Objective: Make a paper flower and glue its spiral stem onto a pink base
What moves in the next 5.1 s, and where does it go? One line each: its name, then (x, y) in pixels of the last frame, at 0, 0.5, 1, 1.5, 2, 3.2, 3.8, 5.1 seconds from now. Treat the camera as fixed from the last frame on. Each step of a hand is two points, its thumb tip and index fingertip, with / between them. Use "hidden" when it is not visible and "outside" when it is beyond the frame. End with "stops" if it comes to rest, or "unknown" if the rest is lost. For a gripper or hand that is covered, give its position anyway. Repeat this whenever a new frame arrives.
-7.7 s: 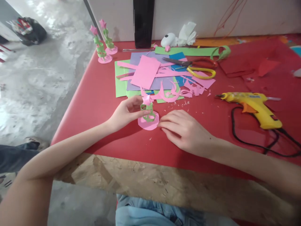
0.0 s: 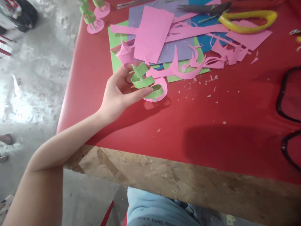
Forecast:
pink paper flower with green spiral stem: (140, 74) (143, 78) (143, 76) (150, 85) (152, 87) (153, 88) stops
round pink paper base: (155, 89) (157, 98) (157, 98) (160, 102) stops
left hand: (152, 93)/(147, 72) (152, 92)/(151, 78) (154, 97)/(152, 70) (160, 101)/(157, 77) (163, 103)/(156, 81) (160, 105)/(152, 86) (159, 104)/(161, 83) (159, 103)/(160, 82)

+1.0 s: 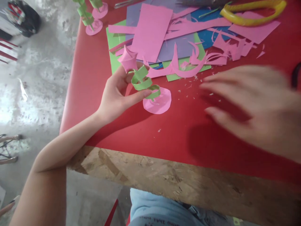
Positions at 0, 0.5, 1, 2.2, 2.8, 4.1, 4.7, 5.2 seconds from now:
pink paper flower with green spiral stem: (140, 77) (148, 85) (151, 87) (152, 88) (152, 89) (152, 90) stops
left hand: (153, 97)/(150, 70) (159, 101)/(155, 76) (162, 103)/(154, 80) (159, 105)/(151, 86) (158, 104)/(159, 83) (158, 103)/(159, 82) (161, 108)/(159, 85) (157, 100)/(151, 91)
right hand: (204, 112)/(191, 90) (176, 118)/(168, 105) (175, 118)/(167, 105) (175, 117)/(167, 107) (176, 118)/(167, 107) (159, 88)/(154, 80) (154, 87)/(150, 87) (152, 89)/(151, 86)

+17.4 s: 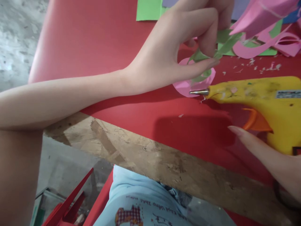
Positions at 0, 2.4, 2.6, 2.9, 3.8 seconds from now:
pink paper flower with green spiral stem: (226, 43) (213, 55) (212, 54) (213, 54) (212, 56)
left hand: (212, 26)/(188, 56) (210, 61)/(198, 63) (209, 62)/(199, 62) (209, 62)/(197, 64) (212, 64)/(200, 63)

